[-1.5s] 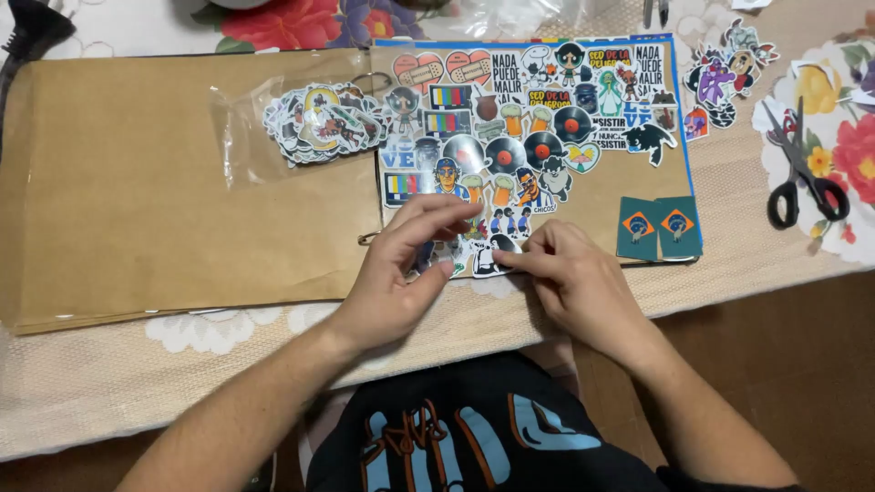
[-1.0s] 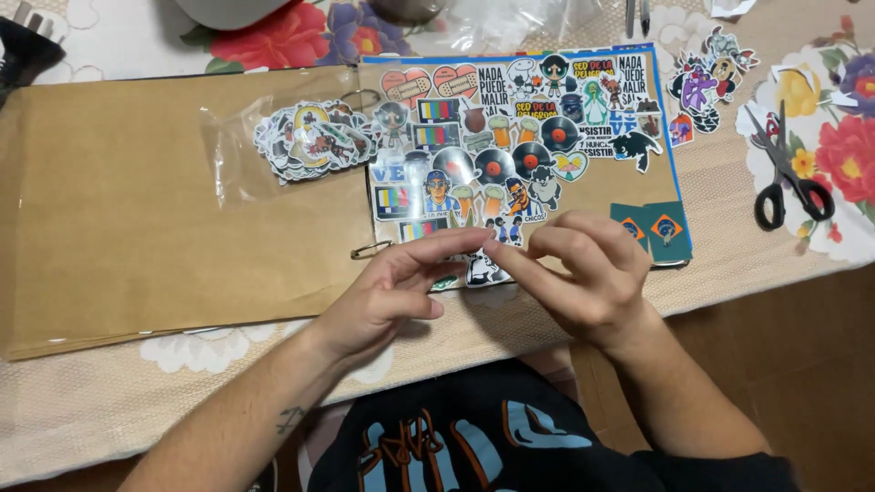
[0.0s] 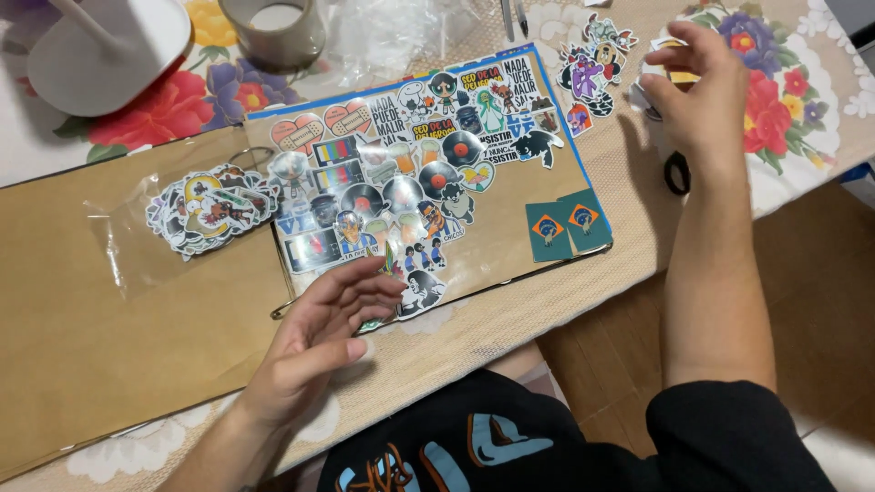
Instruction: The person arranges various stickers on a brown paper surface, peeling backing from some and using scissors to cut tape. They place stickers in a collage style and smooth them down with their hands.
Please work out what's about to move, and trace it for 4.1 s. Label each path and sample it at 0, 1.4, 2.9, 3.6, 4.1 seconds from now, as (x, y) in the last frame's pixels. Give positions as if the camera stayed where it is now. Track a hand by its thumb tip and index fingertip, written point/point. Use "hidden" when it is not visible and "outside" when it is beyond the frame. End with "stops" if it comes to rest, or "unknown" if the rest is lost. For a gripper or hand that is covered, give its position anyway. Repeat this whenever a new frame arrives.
green Powerpuff girl sticker: hidden hidden (573, 9) (567, 6) outside
left hand: (364, 349)/(382, 263) (591, 73)/(597, 52) (562, 9)/(558, 3) outside outside
right hand: (648, 77)/(667, 29) (652, 24)/outside (643, 4)/outside outside outside

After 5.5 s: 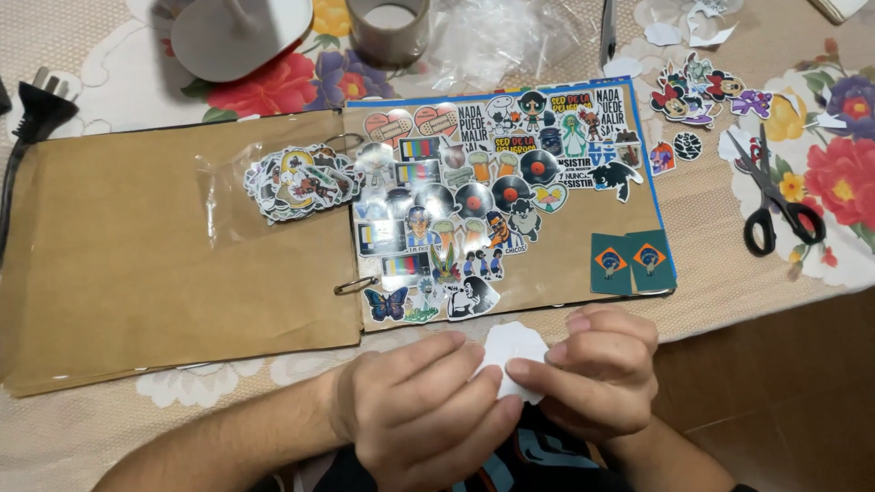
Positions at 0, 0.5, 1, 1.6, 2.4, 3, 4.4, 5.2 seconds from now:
green Powerpuff girl sticker: (514, 358) (485, 393) (479, 369) (523, 279) (511, 279) (519, 280) (580, 204) (586, 206)
left hand: (497, 425)/(507, 401) (456, 405)/(475, 376) (473, 371)/(470, 357) (479, 346)/(484, 312) (487, 361)/(484, 305) (486, 366)/(486, 303) (483, 364)/(487, 307) (573, 324)/(588, 238)
right hand: (541, 387)/(519, 364) (505, 386)/(486, 391) (505, 376)/(500, 370) (535, 280)/(542, 265) (521, 271)/(530, 251) (518, 287)/(533, 269) (595, 192)/(613, 175) (715, 212)/(727, 224)

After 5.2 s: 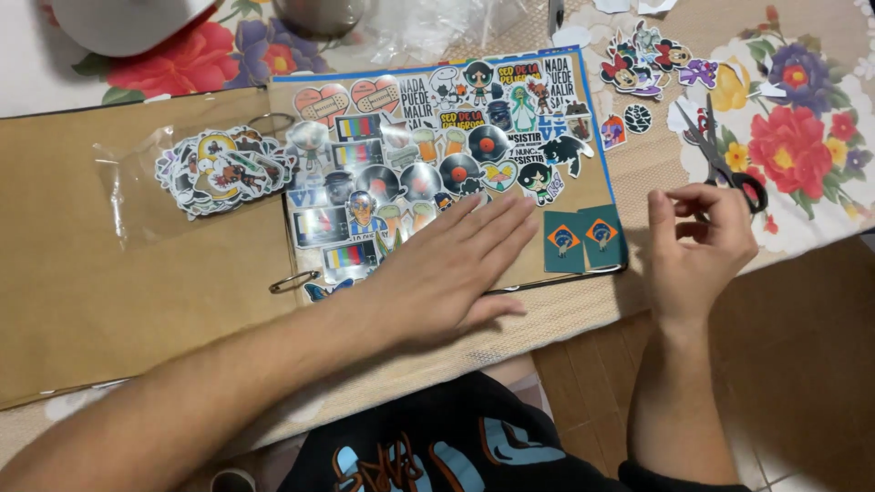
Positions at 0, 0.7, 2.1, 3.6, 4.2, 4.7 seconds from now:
green Brazil flag sticker: (563, 242) (563, 242) (574, 256) (348, 284) (312, 257) (239, 172)
green Brazil flag sticker: (602, 235) (602, 235) (605, 255) (509, 244) (430, 229) (366, 216)
left hand: (526, 310)/(538, 219) (562, 263)/(573, 180) (551, 281)/(590, 202) (346, 281)/(366, 297) (345, 272)/(314, 236) (300, 176)/(269, 89)
right hand: (663, 187)/(675, 198) (631, 182)/(642, 189) (606, 240)/(610, 235) (544, 228)/(551, 213) (370, 252)/(356, 252) (337, 158)/(327, 167)

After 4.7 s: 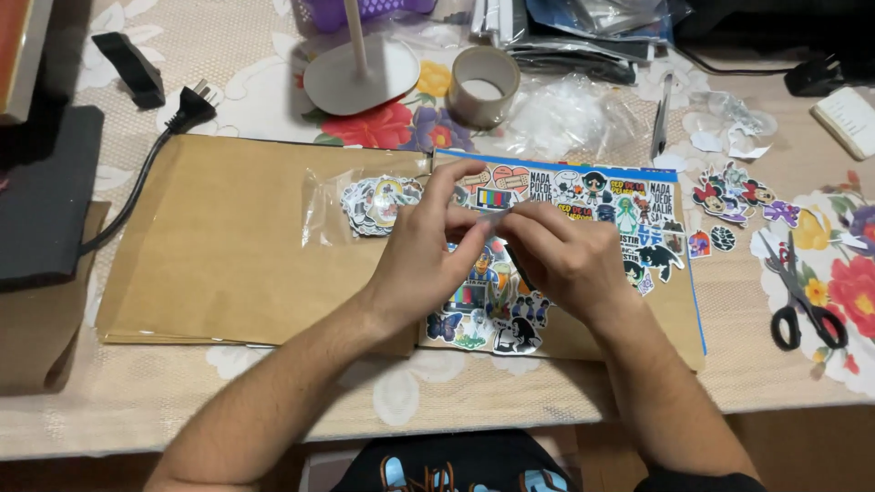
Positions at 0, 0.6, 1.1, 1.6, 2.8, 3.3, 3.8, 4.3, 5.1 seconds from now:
green Brazil flag sticker: (494, 219) (470, 250) (473, 243) (450, 204) (407, 116) (395, 111) stops
green Brazil flag sticker: (520, 267) (501, 284) (520, 281) (538, 260) (545, 244) (545, 244) (518, 246) (493, 251) (479, 235)
left hand: (483, 228)/(486, 169) (456, 253)/(448, 204) (447, 242)/(432, 196) (428, 216)/(434, 195) (375, 130)/(376, 138) (435, 116)/(401, 127) (512, 241)/(514, 230) (463, 262)/(482, 249) (465, 249)/(454, 189)
right hand: (510, 221)/(500, 225) (486, 251)/(486, 253) (500, 237)/(506, 243) (531, 202)/(539, 207) (541, 188)/(545, 192) (549, 187)/(555, 191) (550, 180)/(559, 169) (545, 202)/(528, 207) (481, 243)/(477, 239)

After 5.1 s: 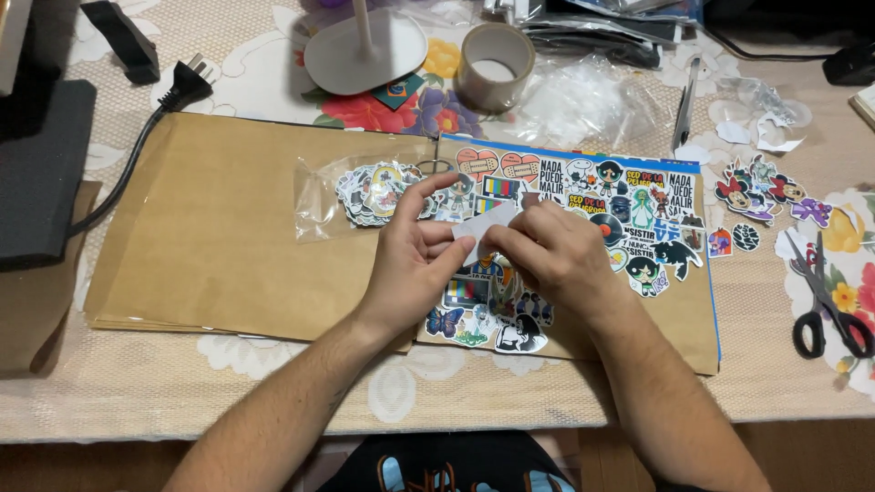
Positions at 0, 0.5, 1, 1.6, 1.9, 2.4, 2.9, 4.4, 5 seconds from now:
green Brazil flag sticker: (485, 228) (480, 229) (484, 226) (481, 225) (484, 225) (442, 145) (411, 87) (403, 96) (403, 96)
left hand: (469, 243)/(460, 178) (463, 238)/(444, 176) (470, 241)/(451, 176) (461, 236)/(445, 177) (458, 235)/(442, 181) (420, 102)/(420, 109) (406, 102)/(390, 116) (315, 79)/(330, 72) (324, 70)/(350, 57)
right hand: (487, 237)/(483, 232) (502, 223)/(498, 230) (491, 228)/(492, 227) (503, 208)/(498, 217) (557, 179)/(544, 189) (566, 178)/(560, 165) (581, 167)/(579, 147) (580, 419)/(515, 433) unknown

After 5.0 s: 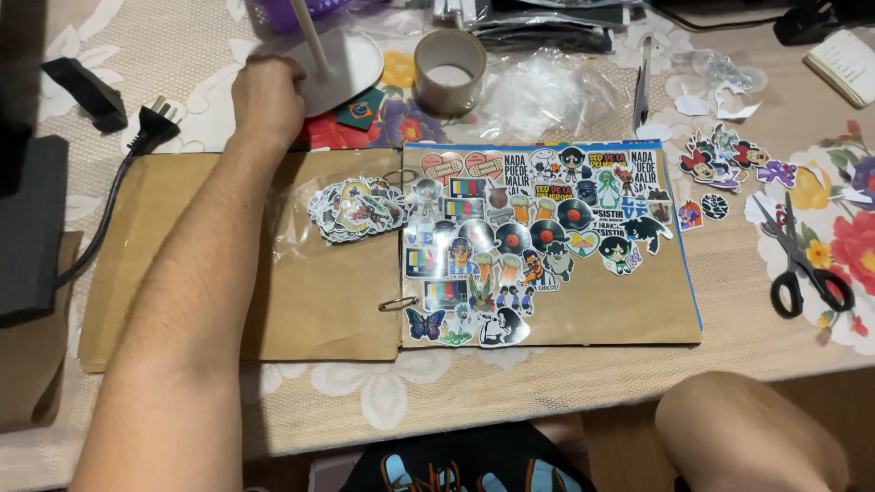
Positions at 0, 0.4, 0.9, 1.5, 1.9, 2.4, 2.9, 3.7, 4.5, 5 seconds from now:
roll of packing tape: (448, 71) (448, 71) (446, 78) (472, 120) (472, 130) (496, 148) (520, 148) (517, 149) (509, 153) (517, 167)
left hand: (280, 95)/(305, 80) (276, 95)/(291, 89) (326, 115)/(335, 108) (278, 87)/(298, 75) (273, 93)/(293, 72) (422, 128)/(425, 90) (491, 192)/(503, 183) (499, 191)/(503, 167) (488, 186)/(497, 158) (484, 180)/(482, 184)

